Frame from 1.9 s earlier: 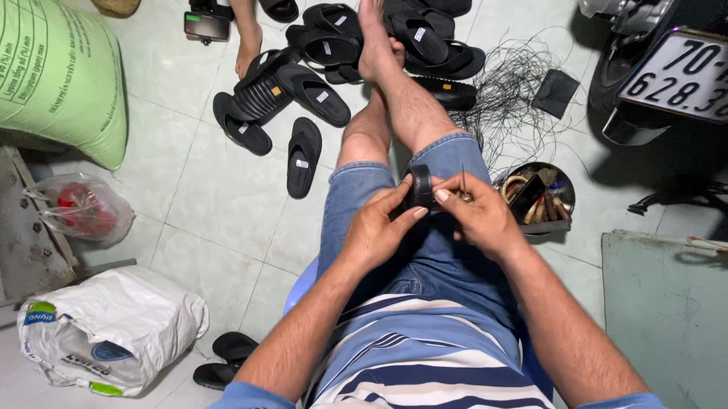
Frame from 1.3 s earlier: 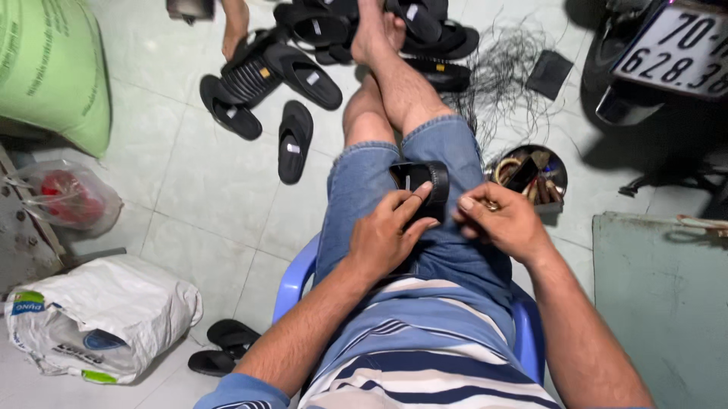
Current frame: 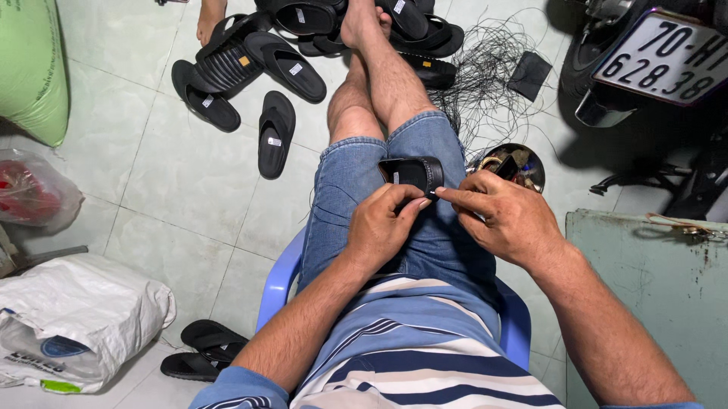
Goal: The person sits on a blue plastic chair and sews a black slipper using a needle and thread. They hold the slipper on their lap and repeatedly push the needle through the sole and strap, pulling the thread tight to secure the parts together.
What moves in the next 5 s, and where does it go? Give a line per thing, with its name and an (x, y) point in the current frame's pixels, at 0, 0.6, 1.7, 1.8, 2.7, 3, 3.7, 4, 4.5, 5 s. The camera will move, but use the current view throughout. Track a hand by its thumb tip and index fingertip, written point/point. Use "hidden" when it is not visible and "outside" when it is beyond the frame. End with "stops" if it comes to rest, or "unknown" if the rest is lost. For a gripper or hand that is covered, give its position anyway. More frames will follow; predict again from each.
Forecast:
black slipper: (413, 181) (425, 172) (423, 178) (420, 180) (413, 178) (412, 182) (418, 186) (415, 185) (415, 184) (410, 180)
wooden-handled sewing awl: (461, 198) (476, 192) (510, 200) (496, 201) (443, 204) (633, 170) (472, 203) (475, 205) (473, 193) (458, 196)
black sewing thread: (331, 211) (345, 205) hidden hidden (412, 202) hidden hidden hidden hidden hidden
left hand: (424, 201)/(423, 194) (451, 193)/(451, 188) (436, 187)/(457, 169) (428, 190)/(448, 172) (416, 200)/(410, 174) (406, 200)/(410, 194) (422, 224)/(417, 181) (414, 201)/(419, 188) (279, 184)/(265, 195) (422, 201)/(418, 192)
right hand: (458, 210)/(444, 196) (466, 196)/(458, 186) (517, 211)/(491, 191) (464, 211)/(469, 179) (421, 204)/(416, 194) (673, 125)/(673, 113) (445, 202)/(442, 199) (448, 206)/(447, 202) (463, 206)/(451, 188) (451, 201)/(439, 195)

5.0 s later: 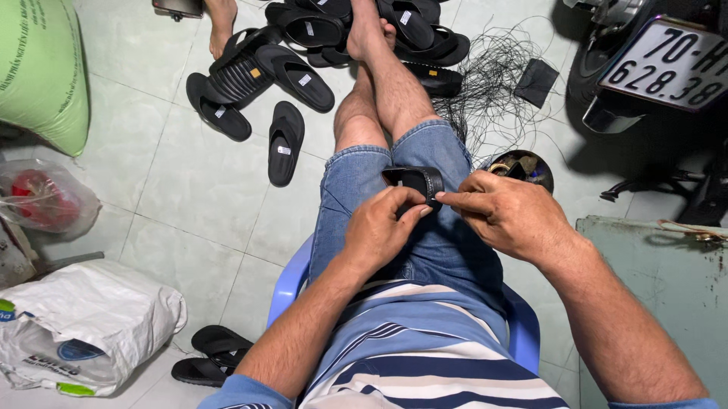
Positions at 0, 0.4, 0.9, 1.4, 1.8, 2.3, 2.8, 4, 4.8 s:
wooden-handled sewing awl: (462, 203) (473, 203) (471, 205) (469, 206) (505, 205) (480, 204) (519, 209) (479, 205) (458, 196)
left hand: (427, 208)/(423, 199) (445, 207)/(446, 203) (407, 215)/(409, 214) (430, 202)/(430, 184) (432, 194)/(454, 176) (420, 221)/(428, 171) (412, 196)/(417, 190) (423, 208)/(421, 178) (426, 214)/(424, 193)
right hand: (455, 208)/(443, 202) (471, 210)/(457, 201) (464, 212)/(451, 203) (460, 212)/(449, 199) (496, 218)/(479, 195) (454, 203)/(456, 215) (515, 169)/(520, 181) (457, 209)/(457, 211) (459, 202)/(443, 196)

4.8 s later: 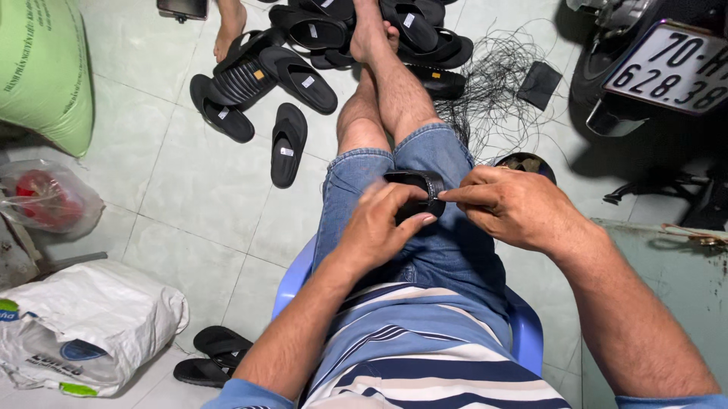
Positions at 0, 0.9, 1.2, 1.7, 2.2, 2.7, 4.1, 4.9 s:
wooden-handled sewing awl: (462, 200) (472, 195) (472, 198) (473, 203) (486, 193) (446, 202) (463, 197) (455, 215)
black sewing thread: hidden (351, 201) hidden hidden hidden (423, 201) (420, 205) (416, 220)
left hand: (430, 218)/(428, 197) (447, 201)/(450, 193) (414, 205)/(414, 203) (433, 206)/(449, 184) (433, 205)/(446, 175) (419, 204)/(413, 172) (404, 215)/(407, 186) (404, 211)/(405, 183)
right hand: (463, 206)/(447, 200) (466, 201)/(461, 192) (465, 204)/(457, 196) (463, 209)/(452, 197) (459, 201)/(458, 195) (431, 204)/(424, 197) (432, 197)/(436, 201) (428, 223)/(420, 221)

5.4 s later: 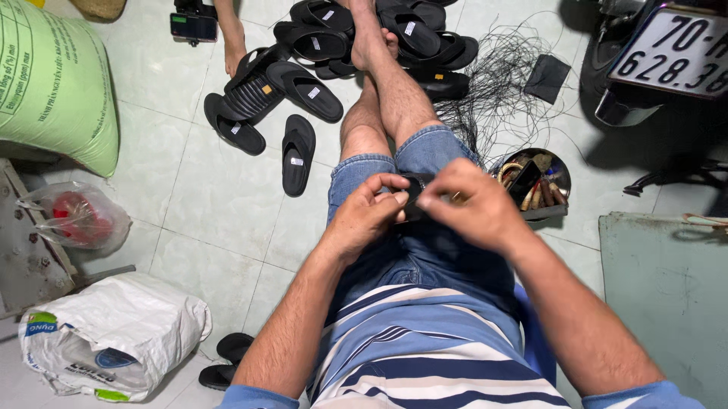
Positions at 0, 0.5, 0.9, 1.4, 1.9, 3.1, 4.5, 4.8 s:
black slipper: (412, 197) (416, 196) (417, 199) (419, 200) (426, 204) (417, 207) (431, 198) (431, 194)
wooden-handled sewing awl: (454, 198) (471, 201) (472, 200) (483, 214) (491, 241) (470, 240) (484, 236) (488, 239)
black sewing thread: (412, 202) (397, 222) (383, 241) hidden hidden hidden (343, 225) (342, 238)
left hand: (402, 199)/(404, 184) (397, 221)/(406, 218) (372, 249)/(380, 271) (413, 211)/(421, 197) (438, 248)/(440, 206) (432, 254)/(427, 227) (415, 248)/(417, 247) (439, 225)/(444, 212)
right hand: (423, 205)/(424, 196) (451, 197)/(439, 171) (451, 198)/(448, 189) (444, 215)/(444, 208) (461, 237)/(466, 234) (463, 252)/(452, 236) (475, 237)/(467, 229) (472, 239)/(465, 229)

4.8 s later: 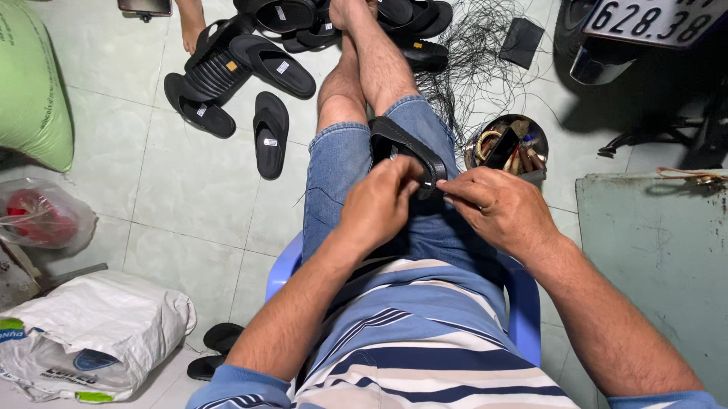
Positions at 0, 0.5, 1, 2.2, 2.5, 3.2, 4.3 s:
wooden-handled sewing awl: (466, 198) (484, 203) (463, 199) (457, 192) (460, 193) (447, 183) (455, 192)
black sewing thread: (316, 208) (314, 196) hidden hidden (390, 188) hidden (318, 199)
left hand: (416, 187)/(420, 173) (409, 190)/(422, 182) (406, 207)/(403, 186) (383, 219)/(393, 218) (397, 206)/(411, 198) (380, 190)/(390, 191) (420, 201)/(420, 194)
right hand: (451, 199)/(443, 189) (459, 219)/(453, 177) (443, 196)/(439, 197) (435, 190)/(434, 186) (440, 193)/(437, 188) (436, 183)/(425, 177) (462, 198)/(439, 189)

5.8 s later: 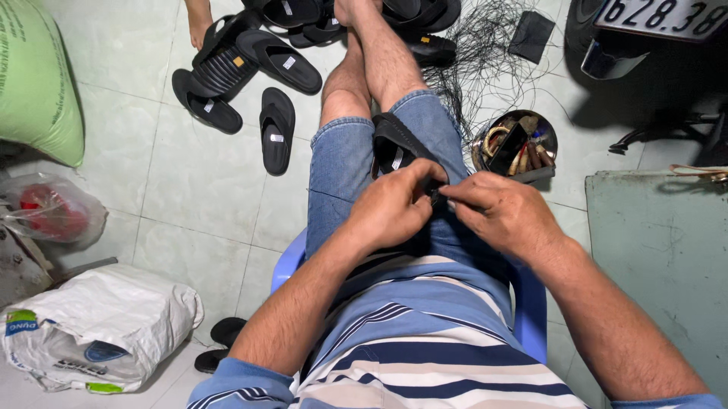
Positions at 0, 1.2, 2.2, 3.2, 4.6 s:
black sewing thread: (330, 194) (411, 203) hidden hidden (322, 198)
left hand: (430, 202)/(443, 178) (405, 218)/(403, 171) (410, 255)/(426, 261) (281, 176)/(275, 176) (441, 199)/(443, 194)
right hand: (452, 205)/(442, 190) (433, 196)/(423, 193) (451, 192)/(444, 188) (452, 202)/(435, 189) (470, 198)/(457, 189)

